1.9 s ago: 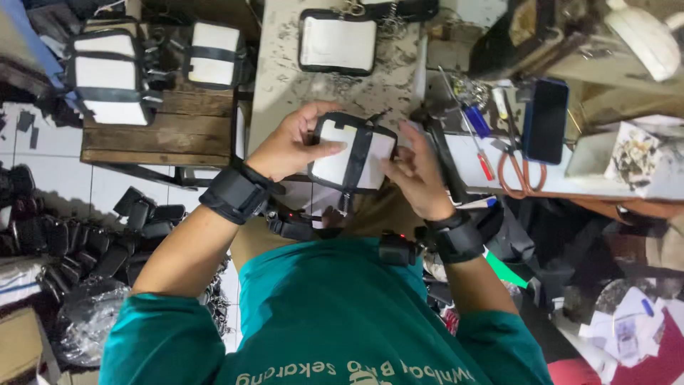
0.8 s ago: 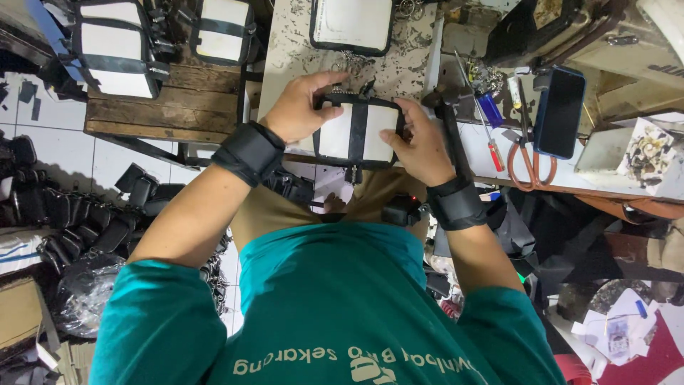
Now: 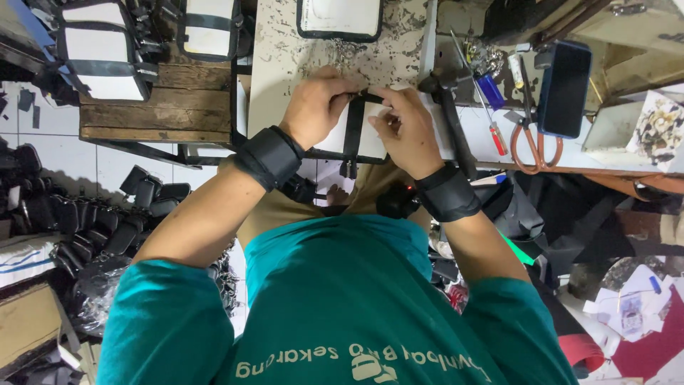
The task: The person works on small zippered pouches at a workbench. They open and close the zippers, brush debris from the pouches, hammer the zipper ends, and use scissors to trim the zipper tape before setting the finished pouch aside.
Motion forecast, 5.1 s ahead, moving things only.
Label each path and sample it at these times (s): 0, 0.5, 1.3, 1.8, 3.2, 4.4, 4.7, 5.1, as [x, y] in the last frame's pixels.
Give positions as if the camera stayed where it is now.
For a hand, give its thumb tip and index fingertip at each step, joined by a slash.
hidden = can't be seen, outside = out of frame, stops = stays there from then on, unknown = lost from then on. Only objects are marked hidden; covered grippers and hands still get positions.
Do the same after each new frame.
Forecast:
dark hammer: [449, 115] [449, 115] [449, 115] [449, 115] [451, 101] [373, 126] [371, 128] [386, 116]
left hand: [341, 95]/[361, 86] [338, 108]/[354, 111] [346, 114]/[347, 122] [345, 116]/[346, 122] [345, 144]/[336, 110] [344, 148]/[323, 106] [344, 146]/[325, 106] [340, 148]/[328, 115]
right hand: [373, 118]/[374, 90] [369, 117]/[361, 106] [366, 122]/[362, 125] [363, 121]/[361, 127] [452, 121]/[462, 107] [394, 150]/[392, 123] [391, 152]/[389, 125] [405, 135]/[400, 111]

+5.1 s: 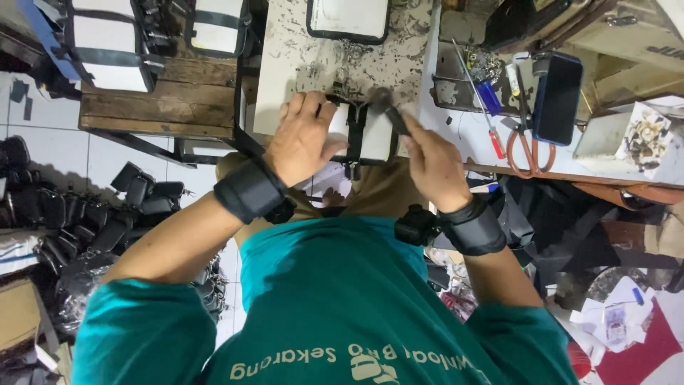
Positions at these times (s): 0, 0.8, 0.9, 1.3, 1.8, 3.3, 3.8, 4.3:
open white pouch with black zipper trim: [357, 130] [353, 108] stops
dark hammer: [393, 115] [417, 96] stops
left hand: [343, 146]/[334, 112] [358, 142]/[356, 144] [358, 145]/[354, 140] [347, 146]/[355, 126] [348, 139]/[346, 134] [346, 129]/[342, 127] [345, 125]/[335, 128] [337, 117]/[335, 120]
right hand: [409, 137]/[405, 113] [363, 156]/[362, 141] [364, 150]/[363, 141] [367, 132]/[370, 128] [359, 135]/[361, 132] [360, 133]/[361, 131] [364, 131]/[367, 130] [366, 130]/[368, 133]

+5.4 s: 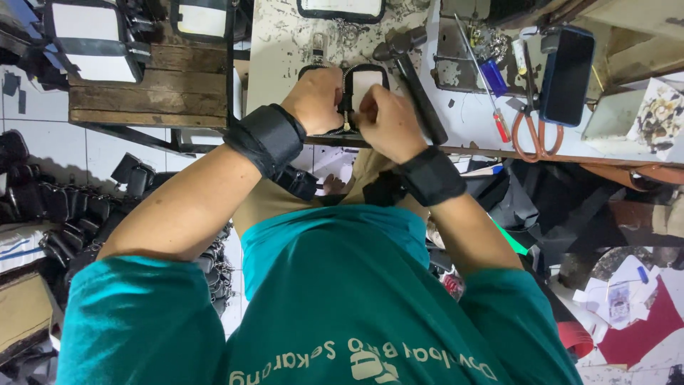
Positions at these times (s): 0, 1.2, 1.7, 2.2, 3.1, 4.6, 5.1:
open white pouch with black zipper trim: [347, 96] [339, 99] [337, 97] [334, 99] [334, 95] [342, 99] [342, 99]
dark hammer: [413, 83] [398, 79] [346, 117] [371, 113] [345, 116] [458, 71] [444, 74]
black panel with white backing: [341, 9] [341, 9] [341, 9] [341, 9] [341, 9] [341, 9] outside
left hand: [332, 111]/[335, 100] [321, 99]/[298, 77] [319, 100]/[296, 76] [316, 102]/[294, 81] [318, 100]/[296, 73] [328, 56]/[311, 26] [345, 27]/outside
right hand: [355, 118]/[365, 115] [406, 105]/[404, 93] [369, 148]/[363, 115] [391, 148]/[389, 117] [368, 147]/[363, 114] [456, 103]/[457, 72] [443, 107]/[451, 78]

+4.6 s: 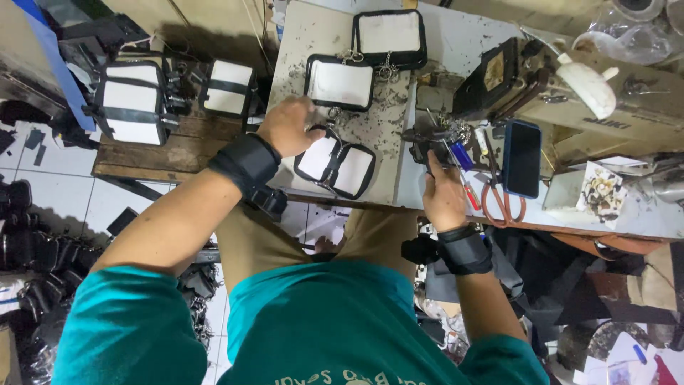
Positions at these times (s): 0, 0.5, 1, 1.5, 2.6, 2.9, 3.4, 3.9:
dark hammer: [431, 152] [418, 154] hidden hidden [416, 137] stops
black panel with white backing: [340, 83] [345, 85] [348, 85] [348, 87] [320, 43] [342, 102] [350, 131] [348, 141]
left hand: [324, 137]/[312, 115] [338, 116]/[338, 89] [338, 116]/[335, 94] [342, 116]/[334, 100] [293, 51]/[275, 61] [308, 105]/[294, 116] [327, 129]/[335, 118] [317, 142]/[326, 133]
right hand: [430, 177]/[429, 153] [419, 180]/[424, 157] [391, 151]/[390, 130] [363, 136]/[356, 119] [355, 108]/[359, 74] [372, 116]/[369, 114] [378, 137]/[377, 142] [375, 142]/[376, 145]

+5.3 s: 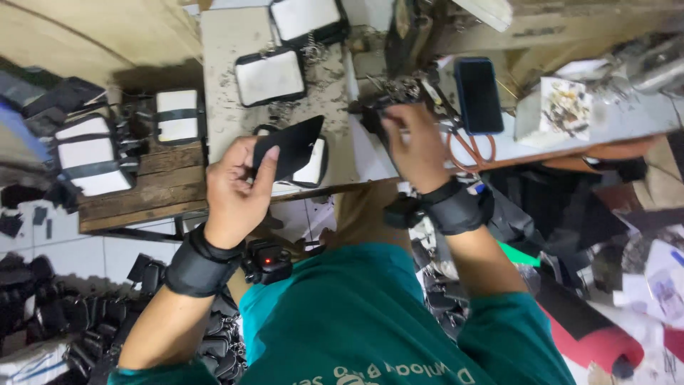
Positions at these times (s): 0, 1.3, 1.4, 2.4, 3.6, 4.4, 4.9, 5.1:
black panel with white backing: [289, 148] [239, 141] [237, 141] [246, 145] [251, 146] [270, 167] [279, 165] [282, 165]
blue lighter: hidden [369, 119] [359, 122] [289, 158] [272, 162] [304, 134] [417, 98] [414, 112]
left hand: [268, 152]/[273, 147] [227, 160]/[230, 149] [228, 160]/[230, 149] [235, 164]/[236, 153] [235, 166]/[239, 157] [249, 161]/[248, 175] [236, 148]/[250, 168] [235, 146]/[252, 162]
right hand: [386, 120]/[390, 113] [353, 130]/[350, 111] [343, 131]/[338, 113] [280, 134]/[282, 174] [271, 134]/[271, 175] [283, 130]/[287, 126] [419, 98]/[427, 84] [395, 114]/[406, 103]

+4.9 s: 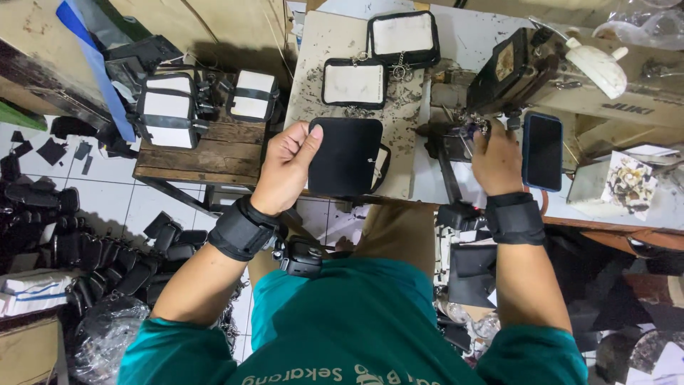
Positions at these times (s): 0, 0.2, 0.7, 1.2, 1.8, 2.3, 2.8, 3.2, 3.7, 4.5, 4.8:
open white pouch with black zipper trim: [381, 167] [381, 167] [381, 167] [343, 158] [333, 151] [309, 147] [341, 138] [347, 143] stops
black panel with white backing: [344, 156] [345, 157] [363, 158] [431, 135] [422, 131] [418, 153] [352, 186] stops
blue lighter: [478, 134] [474, 145] [462, 184] stops
left hand: [311, 129]/[317, 150] [309, 127]/[319, 146] [328, 130]/[341, 133] [325, 169]/[308, 149] [314, 149]/[311, 139] [295, 128]/[293, 115] [307, 135]/[313, 104] [301, 144]/[323, 121] [300, 146]/[323, 124] [298, 146]/[322, 123] [311, 149]/[320, 123]
right hand: [479, 134]/[490, 123] [458, 141]/[469, 135] [393, 149]/[391, 147] [457, 129]/[455, 140] [441, 136]/[450, 129] [459, 150]/[453, 141] [394, 172]/[400, 147] [395, 171]/[400, 144] [395, 171]/[401, 146] [393, 168]/[398, 149] [382, 166]/[390, 144]

